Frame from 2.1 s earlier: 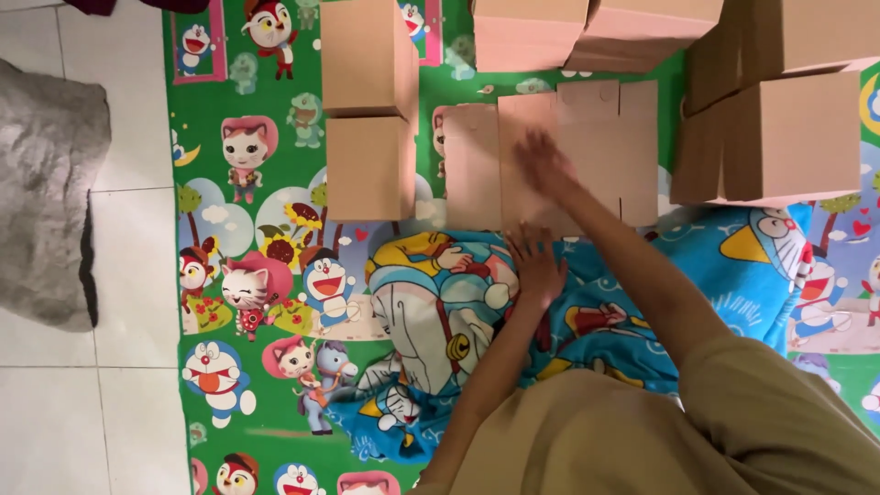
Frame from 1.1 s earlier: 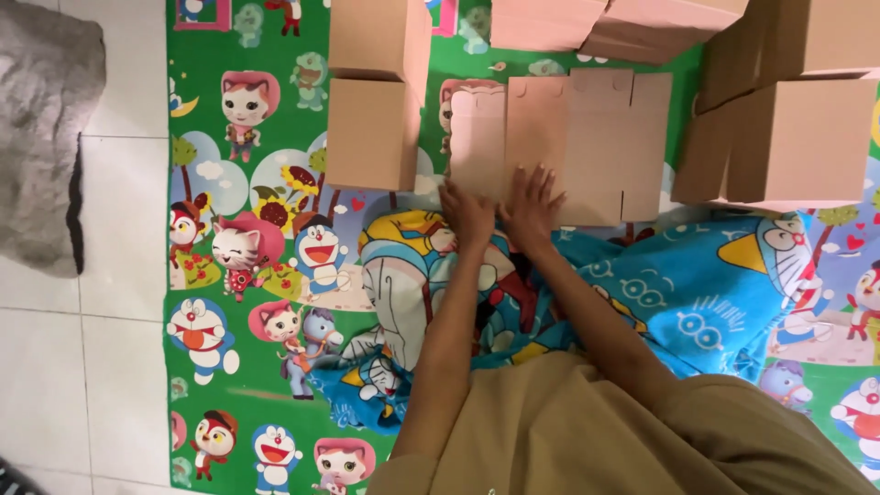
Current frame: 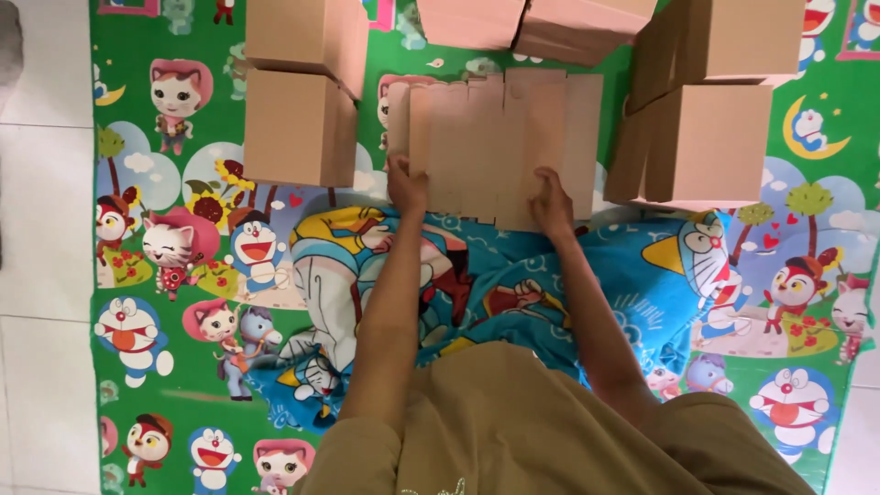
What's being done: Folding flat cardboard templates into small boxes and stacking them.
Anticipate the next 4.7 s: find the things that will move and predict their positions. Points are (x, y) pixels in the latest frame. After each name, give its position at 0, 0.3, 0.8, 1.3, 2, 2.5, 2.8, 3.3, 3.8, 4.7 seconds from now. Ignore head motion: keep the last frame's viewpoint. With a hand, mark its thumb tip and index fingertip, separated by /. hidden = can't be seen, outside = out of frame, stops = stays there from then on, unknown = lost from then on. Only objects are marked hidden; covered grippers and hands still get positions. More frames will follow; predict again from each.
brown die-cut cardboard box template: (484, 148) (517, 144) (493, 142) (492, 145) (507, 149) (490, 152) (516, 150) (481, 154) (482, 145) (468, 130)
left hand: (427, 171)/(411, 161) (487, 179)/(488, 127) (502, 186)/(501, 148) (511, 209)/(508, 174) (501, 219)/(483, 182) (505, 224)/(486, 180) (485, 202)/(477, 181) (446, 189)/(431, 187) (459, 193)/(442, 180) (508, 197)/(497, 162)
right hand: (533, 202)/(534, 171) (525, 200)/(542, 163) (513, 202)/(506, 161) (511, 153)/(515, 139) (494, 160)/(481, 131) (492, 138)/(493, 107) (498, 226)/(539, 184) (555, 232)/(544, 198) (529, 237)/(528, 209) (514, 206)/(523, 202)

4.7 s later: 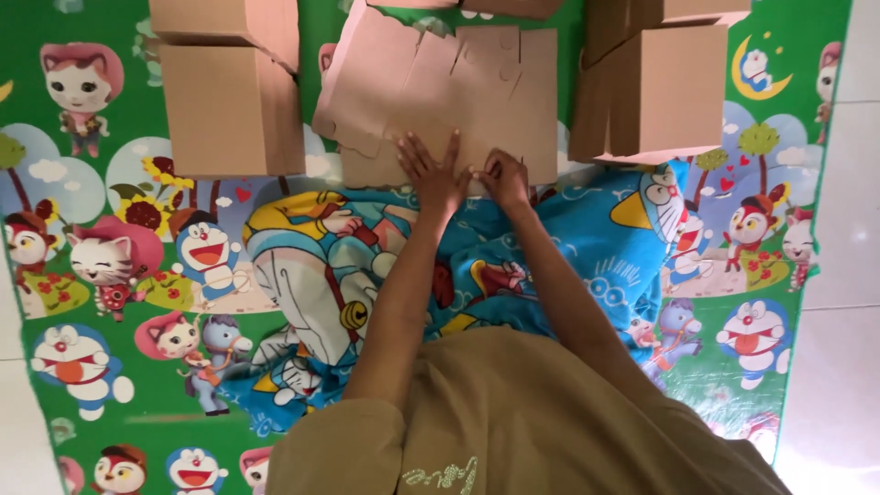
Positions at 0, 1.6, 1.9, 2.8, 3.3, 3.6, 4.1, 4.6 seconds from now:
brown die-cut cardboard box template: (419, 99) (432, 91) (431, 93) (445, 108) (453, 102) (452, 100) (451, 99) (452, 110)
left hand: (469, 166)/(454, 131) (434, 147)/(439, 118) (355, 146)/(330, 123) (387, 169)/(376, 145) (403, 176)/(400, 144) (411, 178)/(393, 140) (418, 186)/(403, 141) (413, 186)/(395, 159)
right hand: (476, 175)/(486, 170) (470, 164)/(461, 140) (419, 173)/(405, 161) (432, 162)/(430, 145) (430, 150)/(421, 133) (426, 169)/(411, 143) (418, 178)/(412, 149) (423, 189)/(418, 164)

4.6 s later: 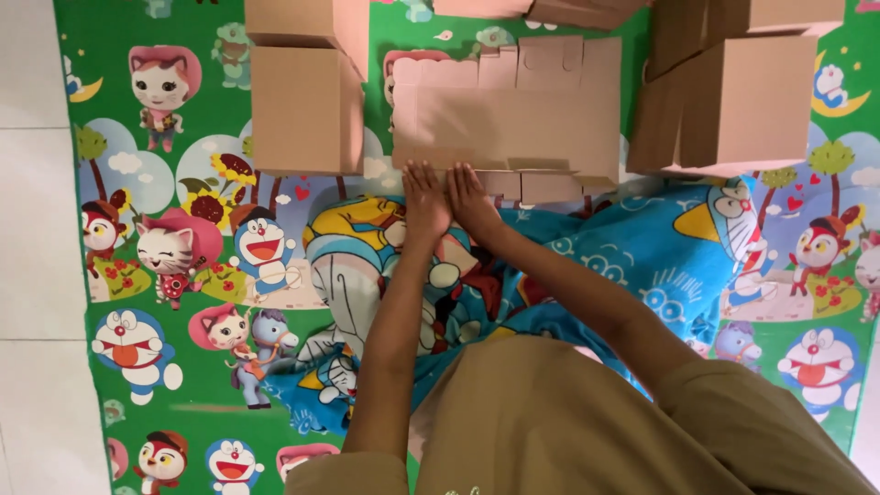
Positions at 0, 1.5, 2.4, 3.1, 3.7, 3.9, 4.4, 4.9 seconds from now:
brown die-cut cardboard box template: (485, 118) (480, 144) (484, 135) (486, 144) (494, 159) (488, 158) (484, 148) (493, 149)
left hand: (442, 192)/(426, 164) (533, 155)/(543, 131) (512, 156)/(515, 114) (480, 128)/(474, 92) (518, 172)/(507, 123) (514, 162)/(490, 118) (472, 150)/(439, 112) (452, 150)/(398, 124)
right hand: (452, 196)/(448, 171) (569, 145)/(573, 122) (552, 144)/(534, 111) (555, 149)/(534, 111) (556, 152)/(536, 110) (555, 154)/(533, 112) (551, 153)/(529, 109) (574, 163)/(580, 115)

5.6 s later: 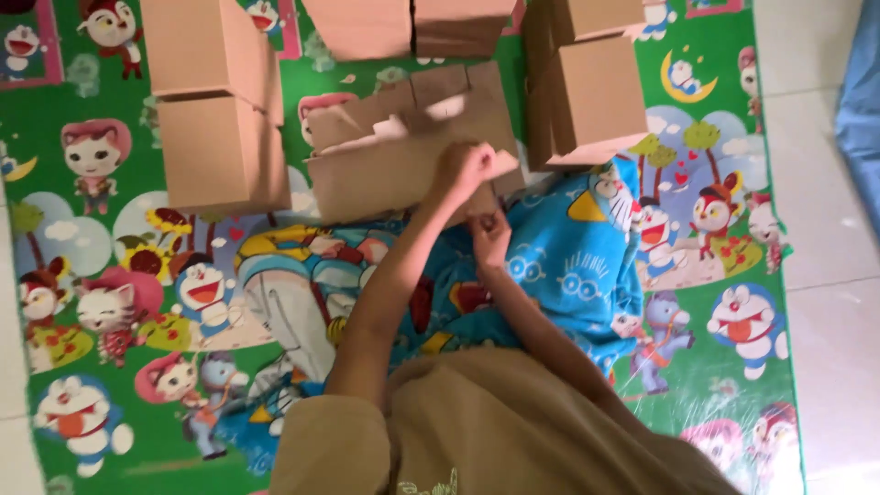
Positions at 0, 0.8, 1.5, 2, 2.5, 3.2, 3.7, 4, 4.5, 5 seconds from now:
brown die-cut cardboard box template: (410, 168) (399, 164) (391, 232) (390, 230) (387, 233) (374, 244) (417, 150) (425, 137) (416, 148) (413, 151)
left hand: (496, 164)/(487, 167) (469, 232)/(458, 247) (458, 265)/(446, 243) (466, 264)/(456, 242) (460, 273)/(451, 248) (444, 232)/(434, 221) (406, 151)/(410, 164) (413, 132)/(419, 147) (458, 199)/(443, 162) (411, 205)/(412, 187)
right hand: (473, 215)/(479, 217) (470, 233)/(477, 233) (474, 249)/(489, 247) (472, 256)/(479, 256) (462, 266)/(471, 261) (451, 255)/(454, 232) (486, 196)/(483, 164) (443, 210)/(479, 169) (464, 189)/(464, 169) (465, 194)/(468, 194)

